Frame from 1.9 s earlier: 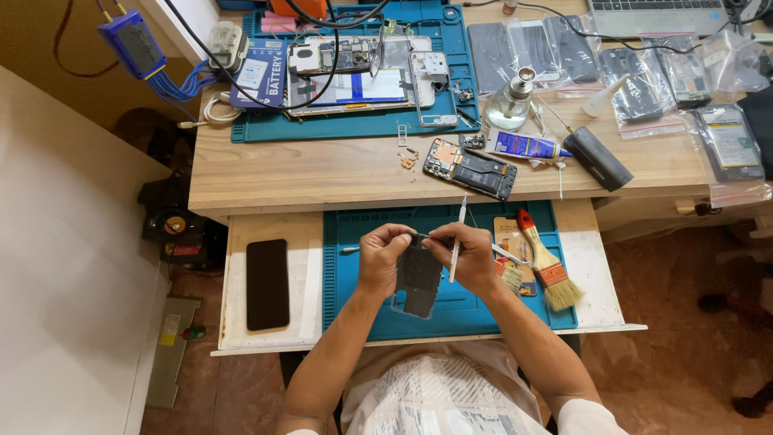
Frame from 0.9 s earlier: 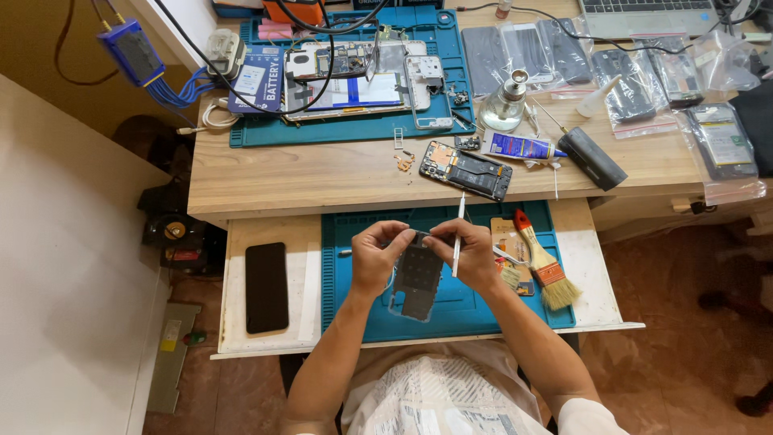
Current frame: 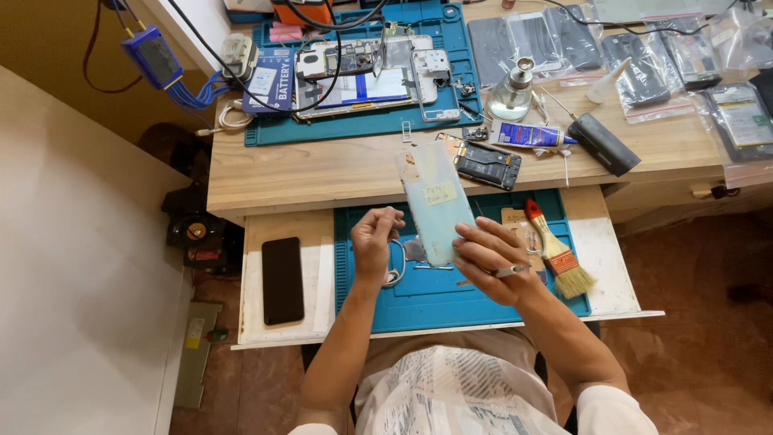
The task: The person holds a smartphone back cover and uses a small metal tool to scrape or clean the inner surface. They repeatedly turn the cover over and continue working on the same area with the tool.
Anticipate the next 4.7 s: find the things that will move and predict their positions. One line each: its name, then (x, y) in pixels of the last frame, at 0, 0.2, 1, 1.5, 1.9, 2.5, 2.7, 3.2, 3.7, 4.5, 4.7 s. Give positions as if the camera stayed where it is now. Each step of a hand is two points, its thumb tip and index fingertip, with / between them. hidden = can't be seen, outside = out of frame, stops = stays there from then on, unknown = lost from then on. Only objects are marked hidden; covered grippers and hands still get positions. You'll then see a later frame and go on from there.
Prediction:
phone back cover: (436, 203) (442, 199) (457, 187) (472, 178) (425, 222) (385, 243) (380, 238) (373, 237) (383, 237) stops
silver craft knife: (507, 271) (508, 278) (527, 279) (548, 220) (502, 214) (504, 225) (478, 230) (455, 254) stops
short thin swab-like tool: (432, 267) (432, 267) (432, 267) (432, 267) (432, 267) (432, 267) (432, 267) (432, 267) (471, 189) (535, 61) (533, 61)
left hand: (391, 209)/(400, 216) (376, 206)/(411, 218) (393, 216)/(384, 192) (378, 236)/(380, 203) (369, 226)/(367, 205) (386, 209)/(394, 202) (379, 205)/(388, 197) (374, 210)/(376, 201) (381, 210)/(383, 203) (378, 205)/(378, 192) (375, 206)/(376, 192)
right hand: (457, 249)/(451, 261) (461, 253)/(456, 263) (478, 255)/(475, 264) (513, 195)/(525, 198) (462, 206)/(469, 192) (478, 214)/(474, 204) (465, 243)/(467, 244) (463, 269)/(476, 260) (430, 264)/(429, 271) (538, 53)/(539, 56) (553, 57)/(536, 55)

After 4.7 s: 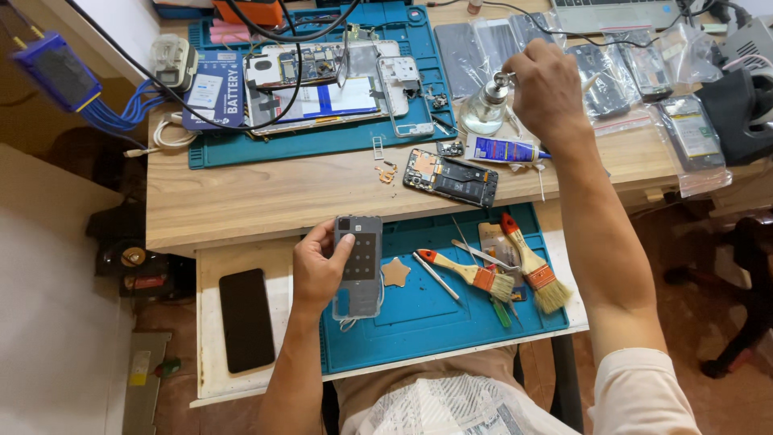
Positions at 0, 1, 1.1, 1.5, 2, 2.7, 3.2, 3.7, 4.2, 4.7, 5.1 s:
short thin swab-like tool: (507, 77) (368, 212) hidden hidden hidden hidden hidden hidden hidden hidden hidden
left hand: (351, 237)/(350, 220) (351, 230)/(335, 227) (353, 230)/(337, 229) (342, 226)/(341, 232) stops
right hand: (526, 73)/(509, 70) (365, 212)/(360, 210) (352, 210)/(348, 209) (350, 212)/(347, 209) (345, 212)/(346, 209) (345, 212)/(345, 208) (346, 212)/(344, 208) (347, 213)/(346, 209) (345, 216)/(345, 211) (347, 210)/(346, 208) (347, 210)/(346, 208)

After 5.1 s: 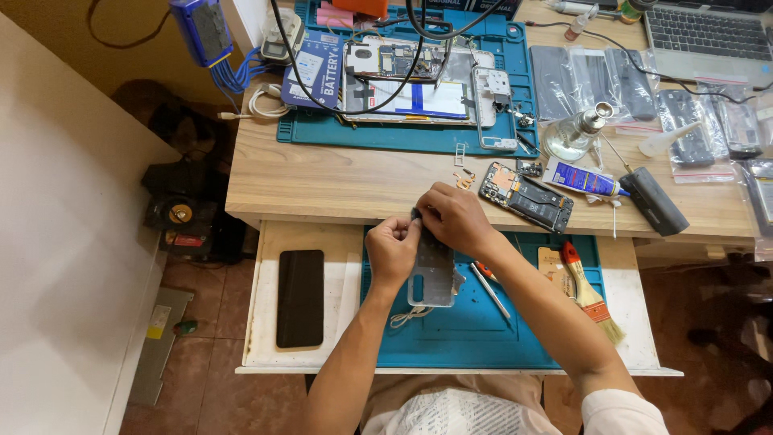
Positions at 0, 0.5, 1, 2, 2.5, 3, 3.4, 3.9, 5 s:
phone back cover: (432, 260) (432, 259) (433, 260) (428, 255) (427, 254) (425, 252) (427, 249) (427, 243) (426, 242)

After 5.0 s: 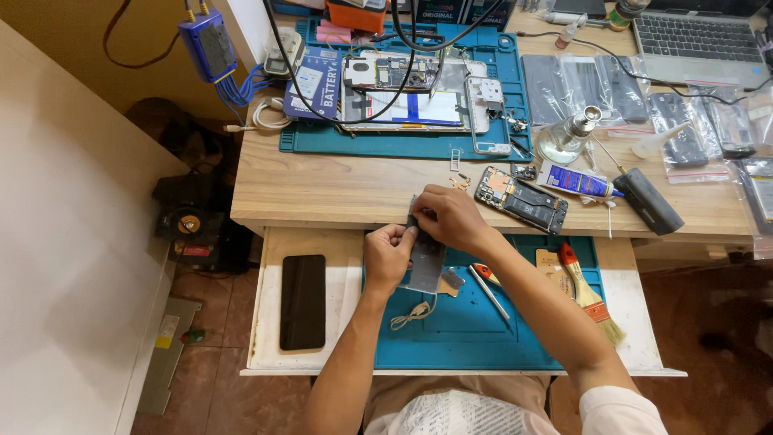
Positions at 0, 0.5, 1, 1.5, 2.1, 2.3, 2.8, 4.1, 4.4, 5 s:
phone back cover: (423, 245) (423, 245) (422, 242) (436, 239) (464, 245) (461, 244) (511, 184) (475, 214) stops
short thin swab-like tool: hidden hidden (469, 211) (463, 328) stops
left hand: (412, 231)/(417, 239) (413, 231)/(416, 239) (408, 229)/(411, 238) (422, 232)/(421, 242) (466, 270)/(477, 273) (464, 266)/(485, 273) (428, 235)/(392, 207) (442, 254)/(433, 229) (448, 265)/(437, 225) (449, 268)/(434, 216)
right hand: (417, 213)/(418, 212) (419, 207)/(420, 203) (457, 210)/(452, 208) (477, 297)/(473, 279) (542, 268)/(520, 232) (519, 267)/(510, 235) (530, 241)/(544, 218) (470, 260)/(479, 241) (459, 264)/(469, 243) (463, 267)/(472, 244)

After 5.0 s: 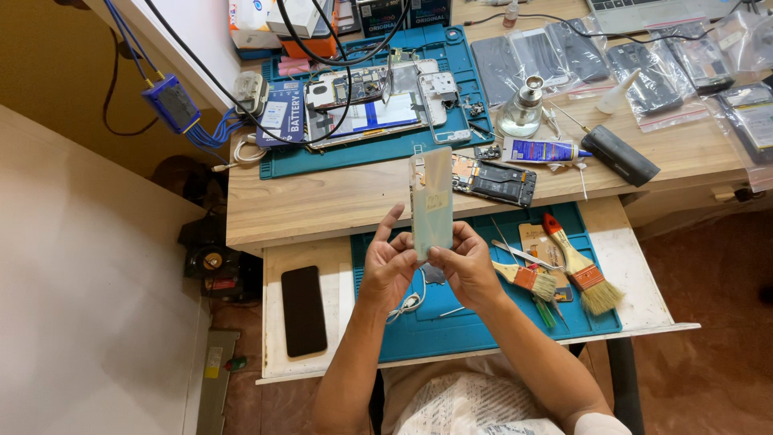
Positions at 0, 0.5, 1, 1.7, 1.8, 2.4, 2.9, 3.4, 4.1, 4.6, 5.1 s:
phone back cover: (431, 203) (429, 203) (429, 204) (404, 228) (402, 230) (400, 234) (405, 232) (395, 221) (399, 225) stops
left hand: (413, 253)/(398, 208) (411, 253)/(400, 208) (410, 249)/(393, 208) (379, 238)/(360, 199) (374, 238)/(357, 200) (375, 237)/(356, 203) (376, 234)/(360, 205) (381, 226)/(377, 215) (386, 229)/(379, 218) (412, 238)/(399, 219) (410, 238)/(397, 219)
right hand: (430, 250)/(439, 228) (429, 251)/(439, 229) (430, 251)/(442, 229) (414, 269)/(421, 244) (413, 271)/(419, 246) (410, 274)/(417, 249) (410, 274)/(419, 251) (420, 270)/(425, 250) (438, 250)/(439, 222) (432, 261)/(426, 219) (437, 264)/(429, 218)

